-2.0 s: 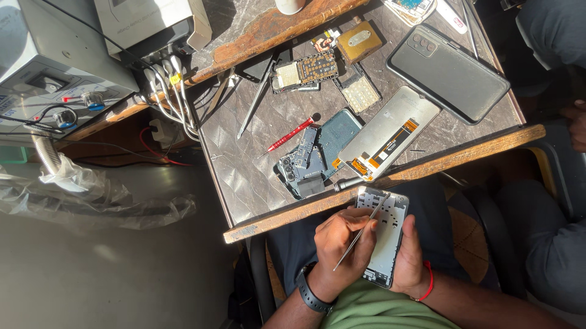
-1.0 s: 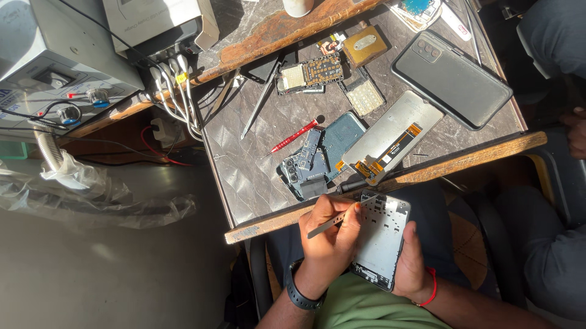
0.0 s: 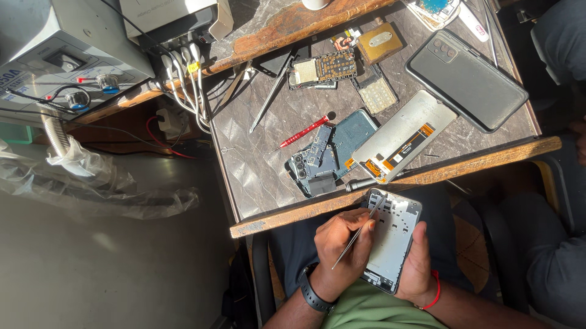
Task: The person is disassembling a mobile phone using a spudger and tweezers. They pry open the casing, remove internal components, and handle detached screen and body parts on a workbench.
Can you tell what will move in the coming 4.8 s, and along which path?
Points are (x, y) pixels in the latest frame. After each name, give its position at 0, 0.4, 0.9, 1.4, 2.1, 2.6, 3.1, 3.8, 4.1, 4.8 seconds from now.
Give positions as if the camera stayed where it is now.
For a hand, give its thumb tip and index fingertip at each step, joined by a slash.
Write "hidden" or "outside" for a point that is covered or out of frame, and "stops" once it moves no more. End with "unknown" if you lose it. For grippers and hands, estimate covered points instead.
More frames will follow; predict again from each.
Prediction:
metal tweezers: (355, 236) (354, 234) (360, 242) (355, 240) (360, 242) (359, 257) (350, 261) (356, 246) (353, 280) (341, 273)
left hand: (372, 222)/(366, 220) (370, 220)/(364, 221) (376, 220)/(368, 222) (369, 219)/(365, 217) (370, 223)/(367, 216) (366, 239)/(364, 230) (359, 248)/(359, 238) (360, 241)/(365, 224) (361, 265)/(360, 259) (353, 259)/(347, 258)

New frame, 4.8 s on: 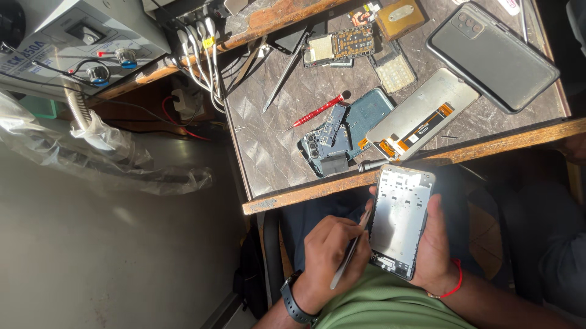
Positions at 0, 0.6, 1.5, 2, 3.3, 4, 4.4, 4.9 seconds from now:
phone chassis with silver inner plate: (401, 221) (430, 226) (444, 217) (450, 207) (442, 193) stops
metal tweezers: (352, 249) (374, 139) (411, 137) (360, 194) (392, 221) (394, 229) (412, 195) (417, 187)
phone screen panel with orange flex cable: (423, 114) (434, 104) (499, 75) (479, 85) stops
left hand: (364, 236)/(359, 234) (417, 161)/(384, 132) (461, 135)/(428, 119) (373, 182)/(380, 176) (406, 211)/(401, 208) (406, 214)/(402, 211) (421, 187)/(421, 179) (429, 178)/(429, 170)
right hand: (441, 194)/(377, 190) (481, 207)/(406, 193) (496, 197)/(423, 181) (493, 196)/(441, 178) (469, 209)/(422, 183) (468, 211)/(416, 187) (467, 210)/(427, 183) (469, 210)/(428, 179)

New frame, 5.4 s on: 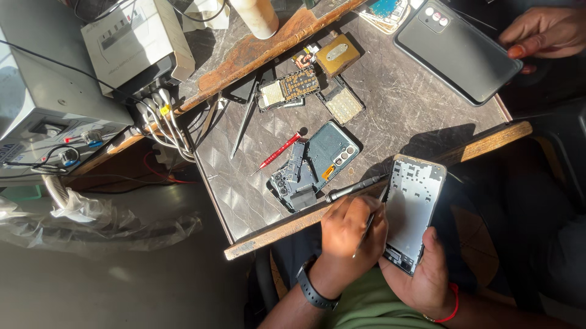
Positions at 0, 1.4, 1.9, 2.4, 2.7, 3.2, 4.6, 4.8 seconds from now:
phone chassis with silver inner plate: (412, 213) (411, 214) (424, 202) (436, 199) (481, 191) (458, 191) (458, 184) (425, 190)
metal tweezers: (369, 224) (383, 215) (336, 227) (339, 234) (369, 219) (403, 233) (295, 152) (269, 173)
left hand: (380, 213)/(376, 208) (392, 203)/(390, 189) (352, 209)/(344, 207) (353, 218)/(344, 209) (382, 216)/(381, 192) (415, 232)/(415, 212) (316, 157)/(308, 153) (297, 167)/(287, 171)
right hand: (433, 228)/(394, 206) (433, 227)/(399, 204) (429, 243)/(439, 192) (446, 238)/(449, 188) (516, 212)/(460, 182) (506, 202)/(444, 179) (504, 193)/(444, 162) (468, 193)/(409, 170)

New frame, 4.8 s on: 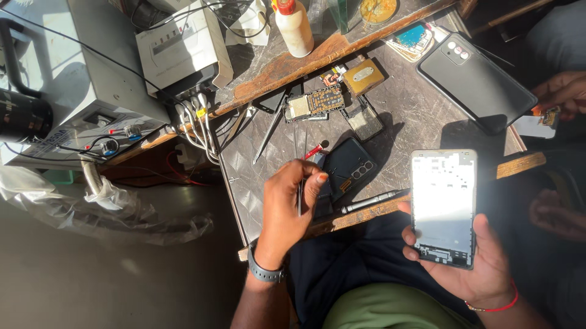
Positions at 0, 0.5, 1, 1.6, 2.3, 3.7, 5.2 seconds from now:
phone chassis with silver inner plate: (444, 208) (450, 176) (428, 199) (423, 209) (413, 227) stops
metal tweezers: (300, 176) (363, 173) (375, 195) (373, 197) (376, 229) (366, 257) (373, 234)
left hand: (327, 174)/(316, 176) (382, 176)/(370, 150) (390, 190)/(383, 182) (387, 191)/(382, 187) (388, 222)/(385, 217) (379, 243)/(373, 238) (384, 226)/(380, 222)
right hand: (486, 215)/(430, 188) (490, 182)/(435, 157) (459, 207)/(416, 193) (449, 209)/(409, 202) (435, 237)/(399, 225) (431, 249)/(396, 221) (430, 245)/(399, 220)

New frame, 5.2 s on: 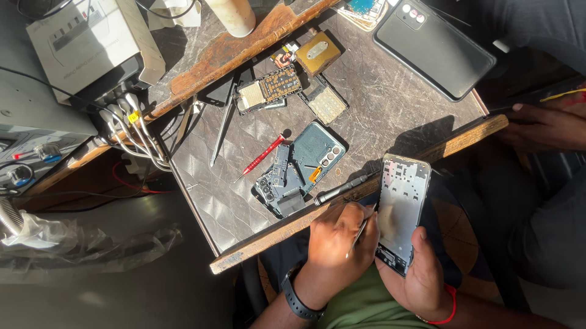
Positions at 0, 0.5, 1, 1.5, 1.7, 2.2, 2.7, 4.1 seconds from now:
metal tweezers: (362, 229) (355, 267) (349, 259) (352, 275) (352, 275) (354, 265) (352, 276) (348, 287)
left hand: (373, 217)/(367, 215) (368, 252)/(362, 248) (364, 241)/(354, 240) (366, 252)/(358, 251) (366, 251)/(358, 249) (368, 240)/(358, 238) (365, 249)/(356, 248) (360, 260)/(356, 254)

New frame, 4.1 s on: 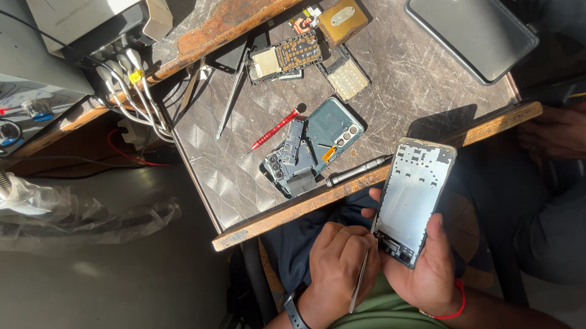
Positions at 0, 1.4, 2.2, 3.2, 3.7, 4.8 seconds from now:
metal tweezers: (362, 271) (353, 243) (347, 261) (343, 270) (344, 268) (369, 238)
left hand: (376, 245)/(373, 238) (369, 223)/(362, 223) (367, 247)/(357, 239) (364, 252)/(356, 247) (363, 252)/(355, 246) (381, 223)/(380, 212)
right hand: (444, 215)/(393, 187) (432, 219)/(388, 190) (439, 218)/(396, 186) stops

